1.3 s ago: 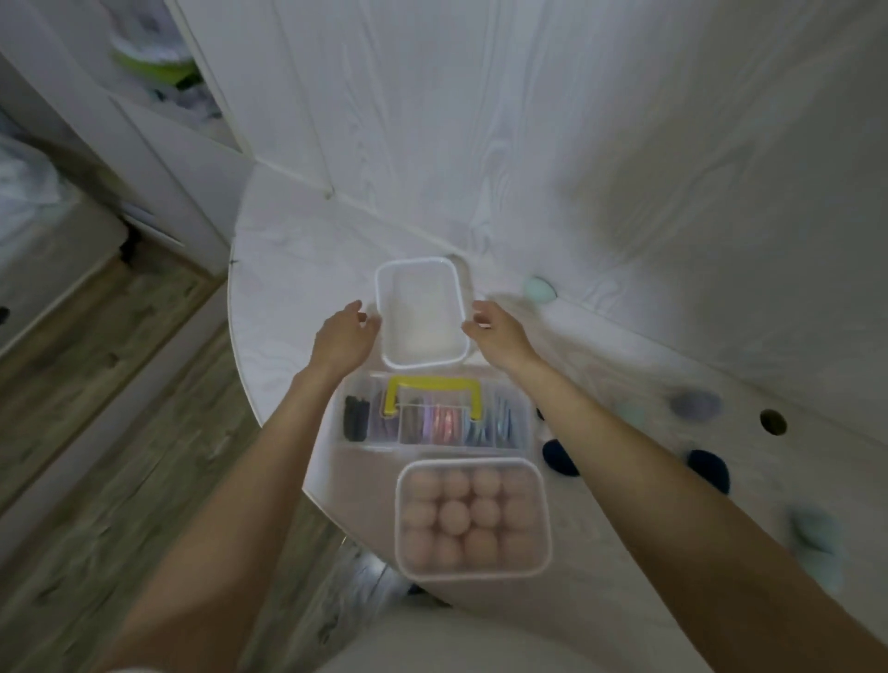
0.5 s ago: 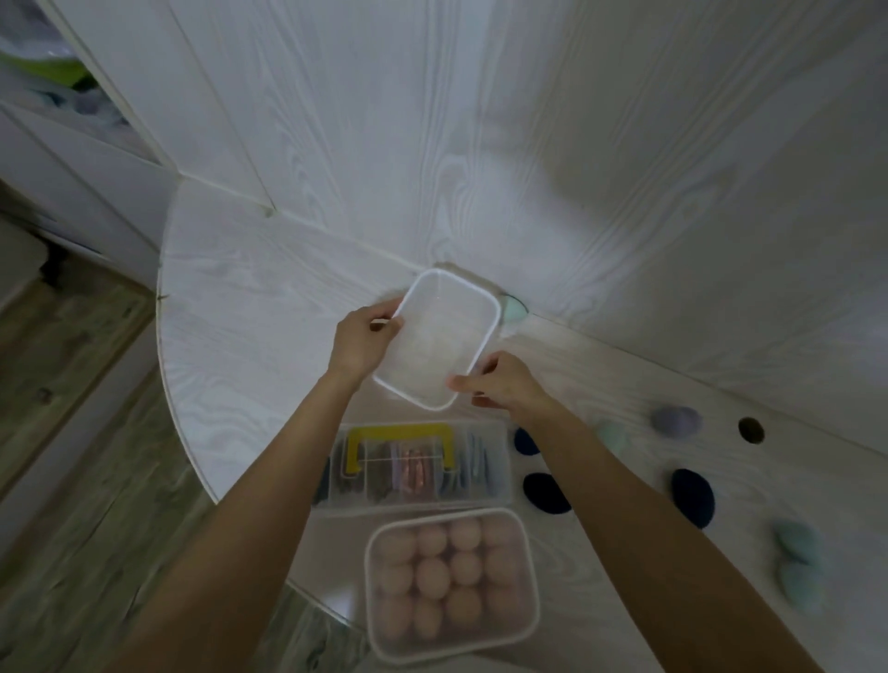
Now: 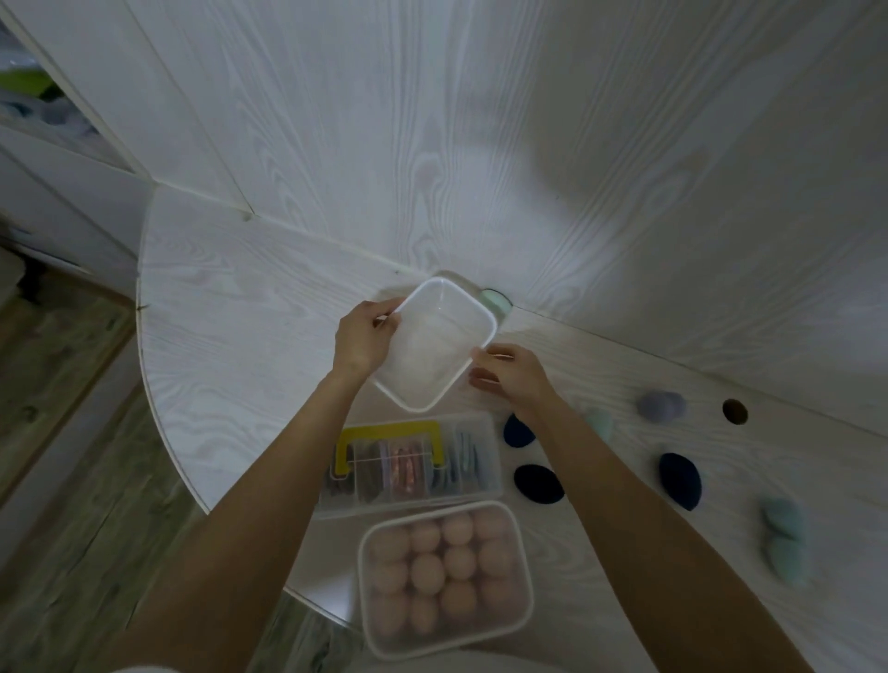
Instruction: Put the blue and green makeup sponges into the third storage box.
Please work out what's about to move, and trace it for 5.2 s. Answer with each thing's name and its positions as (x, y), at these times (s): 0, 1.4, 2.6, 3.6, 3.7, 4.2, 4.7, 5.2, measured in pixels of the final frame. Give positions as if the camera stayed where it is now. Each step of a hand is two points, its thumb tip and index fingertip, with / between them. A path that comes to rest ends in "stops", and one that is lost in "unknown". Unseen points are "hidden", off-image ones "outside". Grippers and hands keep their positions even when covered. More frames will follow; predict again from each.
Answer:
clear box with white-rimmed hinged lid: (431, 344) (449, 354) (479, 341) (479, 341) (479, 341) (481, 326) (480, 323) (428, 319)
mint green makeup sponge: (598, 423) (598, 423) (610, 420) (433, 381) (434, 386) (433, 379) hidden hidden
mint green makeup sponge: hidden (640, 498) (636, 501) (523, 386) (519, 389) (459, 376) (454, 371) (409, 360)
left hand: (392, 315)/(403, 297) (409, 243)/(396, 246) (621, 427)/(612, 390) (426, 374)/(447, 371) (433, 386)/(447, 376) (434, 390)/(443, 365) (450, 385)/(455, 362) (397, 371)/(403, 353)
right hand: (471, 352)/(476, 356) (515, 377)/(514, 347) (623, 514)/(626, 475) (518, 395)/(524, 375) (517, 397)/(519, 380) (461, 362)/(479, 356) (479, 348)/(481, 352) (488, 311)/(498, 291)

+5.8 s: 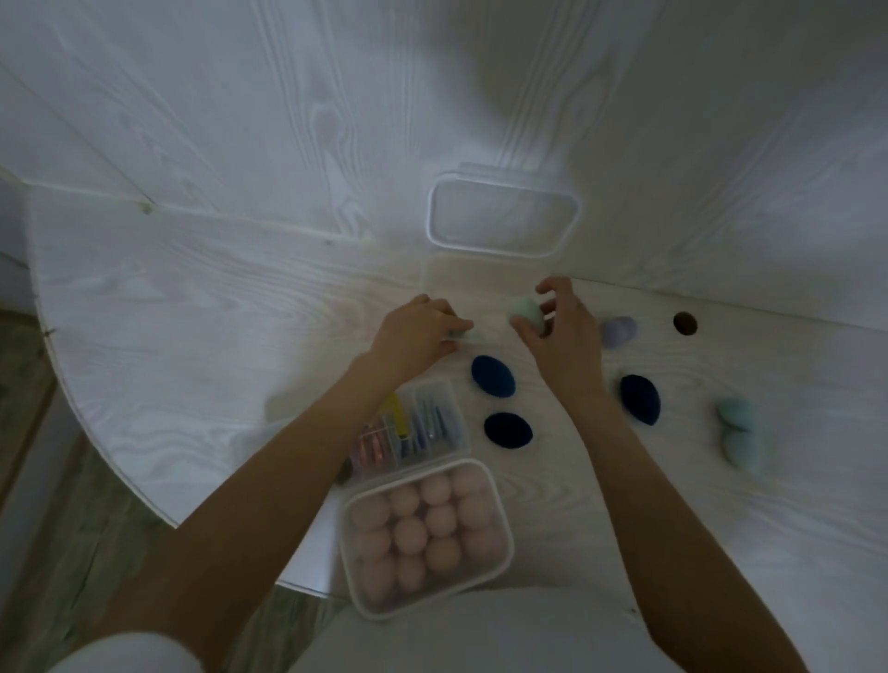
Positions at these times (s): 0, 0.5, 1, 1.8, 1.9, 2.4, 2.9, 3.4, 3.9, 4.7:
clear box with white-rimmed hinged lid: (488, 280) (511, 282) (546, 298) stops
mint green makeup sponge: (526, 315) hidden hidden (503, 336) (503, 337) (521, 342) (539, 346) (556, 351) stops
mint green makeup sponge: (459, 330) (492, 329) (508, 339) (546, 349) stops
mint green makeup sponge: (737, 412) (737, 412) (737, 412) (737, 412) (737, 412) (737, 412) (737, 412) (737, 400) (694, 385) (614, 355)
left hand: (459, 336)/(472, 315) (476, 337)/(492, 308) (495, 341)/(506, 319) (474, 325)/(482, 305) (472, 322)/(483, 299) (494, 362)/(504, 307) (538, 347)/(555, 328) (533, 369)/(560, 348) (534, 372)/(560, 358) (547, 368)/(562, 347)
right hand: (514, 315)/(536, 296) (521, 319)/(527, 325) (532, 331)/(526, 331) (522, 325)/(515, 324) (523, 324)/(516, 324) (520, 329)/(514, 324) (627, 363)/(616, 351) (735, 414)/(745, 387) (612, 355)/(593, 347) (653, 386)/(662, 362)

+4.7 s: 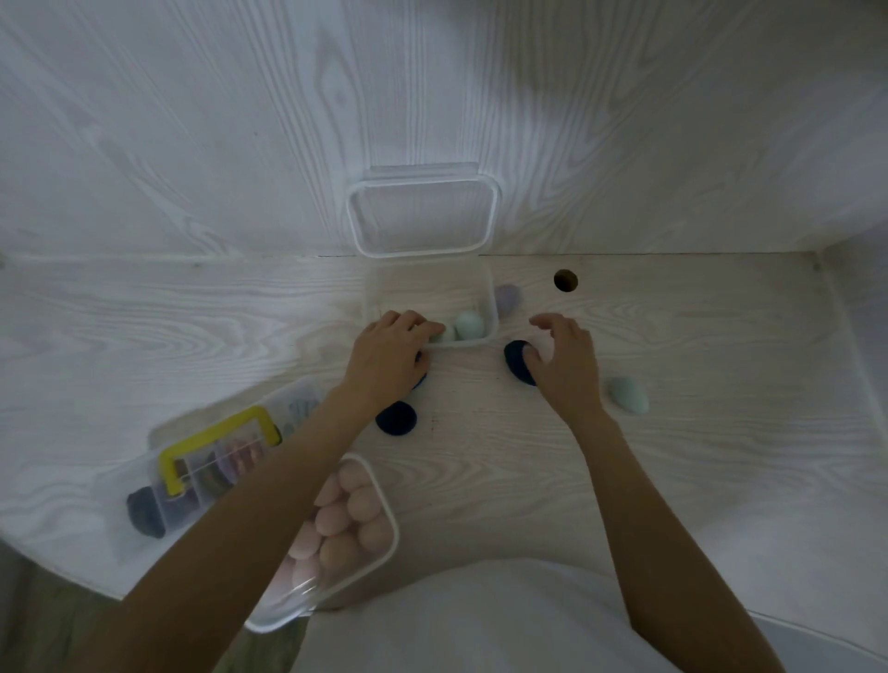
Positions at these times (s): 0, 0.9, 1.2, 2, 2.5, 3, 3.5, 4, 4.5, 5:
navy makeup sponge: (520, 361) (451, 307) stops
blue makeup sponge: (420, 375) (420, 375) (420, 375) (406, 369) (443, 358) (420, 305) stops
navy makeup sponge: (397, 418) (397, 418) (397, 418) (397, 418) (397, 418) (397, 418) (397, 418) (432, 343) (393, 301) (391, 305)
left hand: (423, 350)/(435, 326) (429, 353)/(435, 334) (429, 345)/(429, 320) (401, 343)/(410, 327) (398, 345)/(411, 330) (398, 346)/(408, 331) (397, 347)/(404, 328) (395, 344)/(407, 325) (388, 351)/(404, 333) (394, 353)/(393, 314)
right hand: (527, 348)/(533, 323) (458, 307)/(441, 297) (456, 308)/(444, 280) (436, 366)/(422, 359) (439, 358)/(446, 341) (442, 323)/(442, 317) (406, 403)/(411, 382) (435, 357)/(433, 325) (397, 298)/(398, 292) (425, 301)/(405, 287)

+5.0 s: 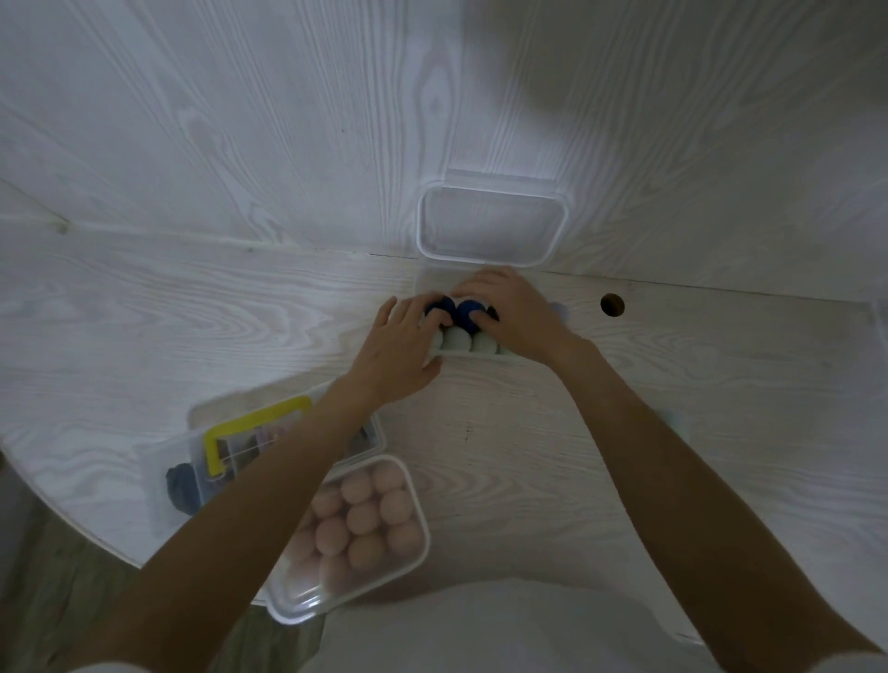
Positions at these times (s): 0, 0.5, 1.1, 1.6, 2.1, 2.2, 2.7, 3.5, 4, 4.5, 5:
clear box with white-rimmed hinged lid: (481, 294) (483, 298) (482, 302) (487, 316) (529, 355) (539, 363) (540, 369) (536, 368) (533, 373) (543, 379) (535, 393)
mint green makeup sponge: (667, 422) (667, 422) (667, 422) (667, 422) (667, 422) (667, 422) (610, 382) (510, 361) stops
blue makeup sponge: (470, 315) (520, 383) stops
navy makeup sponge: (440, 311) (446, 308) (451, 321) (453, 332) (498, 366) (497, 368) (497, 380) (489, 382) stops
lavender makeup sponge: (558, 312) (558, 318) (487, 299) (512, 324) (534, 346) (534, 346) (534, 346) (533, 357) (533, 364) (545, 366) (545, 366)
left hand: (438, 360)/(441, 320) (468, 363)/(467, 294) (466, 369)/(470, 312) (465, 380)/(471, 327) (516, 415)/(518, 359) (526, 424)/(524, 363) (517, 427)/(511, 374) (501, 429)/(502, 381) (507, 428)/(498, 383) (483, 302)/(466, 261) (487, 423)/(473, 362)
right hand: (476, 311)/(457, 295) (561, 326)/(553, 303) (501, 312)/(491, 307) (490, 341)/(494, 345) (639, 390)/(635, 370) (669, 434)/(684, 400) (610, 391)/(620, 367) (526, 390)/(524, 380) (551, 380)/(543, 375) (660, 336)/(663, 315) (570, 428)/(574, 403)

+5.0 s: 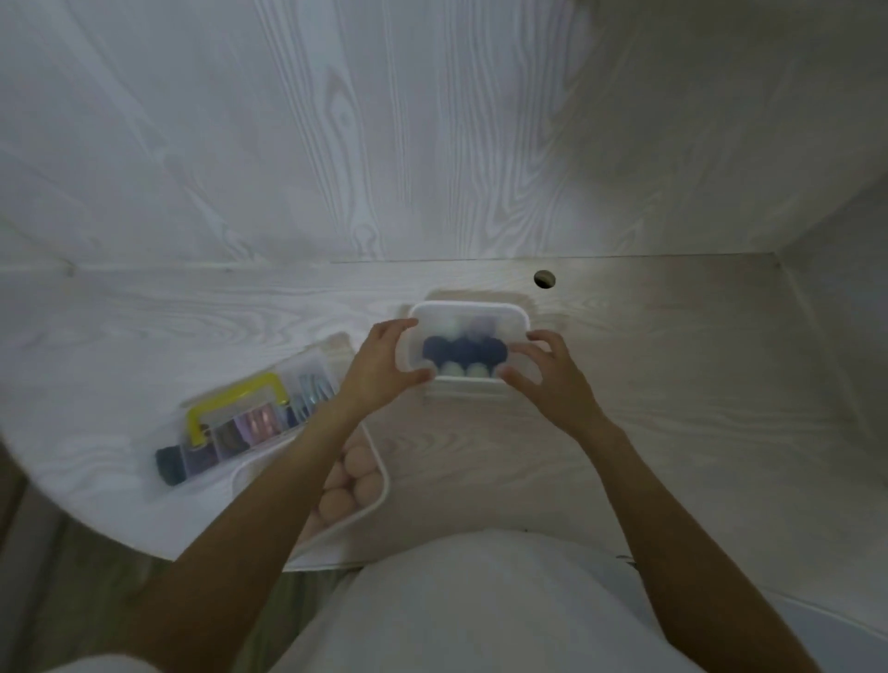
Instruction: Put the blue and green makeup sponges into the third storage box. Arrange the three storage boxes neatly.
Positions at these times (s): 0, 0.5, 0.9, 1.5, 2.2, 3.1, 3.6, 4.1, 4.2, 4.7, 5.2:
clear box with white-rimmed hinged lid: (468, 344) (466, 342) (475, 343) (579, 386) (766, 296) (770, 278) stops
clear organizer with yellow handle: (244, 422) (244, 422) (244, 422) (244, 422) (244, 422) (244, 422) (244, 422) (263, 410) (289, 414) (340, 416) (540, 364)
clear box of pink sponges: (319, 486) (319, 486) (319, 486) (319, 486) (319, 486) (319, 486) (312, 481) (426, 434) (444, 431) (452, 433) (713, 361)
left hand: (431, 376)/(416, 328) (439, 383)/(408, 321) (437, 378)/(406, 320) (574, 406)/(539, 349) (786, 330)/(767, 299) (479, 450)/(460, 411) (293, 501)/(227, 478) (294, 450)/(248, 397) (312, 453)/(273, 398) (342, 475)/(334, 402) (561, 409)/(541, 352)
right hand: (499, 367)/(505, 351) (486, 390)/(506, 352) (500, 372)/(529, 340) (599, 457)/(623, 403) (787, 345)/(816, 314) (524, 440)/(512, 425) (348, 463)/(369, 428) (461, 445)/(486, 429) (461, 450)/(501, 418) (456, 502)/(478, 400) (678, 405)/(732, 368)

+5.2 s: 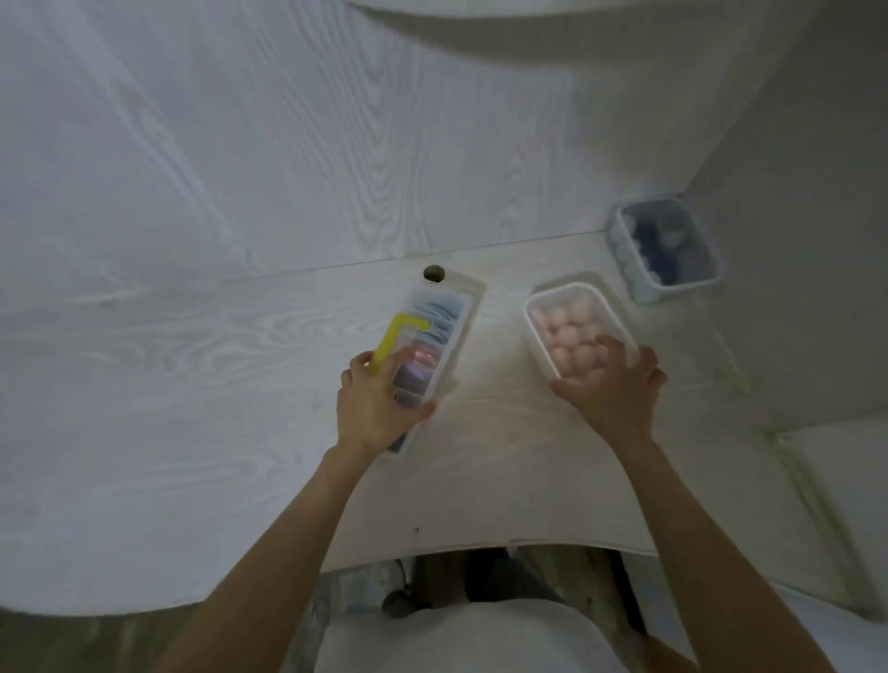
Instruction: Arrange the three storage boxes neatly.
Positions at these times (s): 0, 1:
clear organizer with yellow handle: (416, 361) (471, 247)
clear box of pink sponges: (580, 336) (595, 249)
left hand: (434, 403)/(412, 348) (456, 279)/(475, 244)
right hand: (552, 384)/(600, 341) (570, 314)/(599, 260)

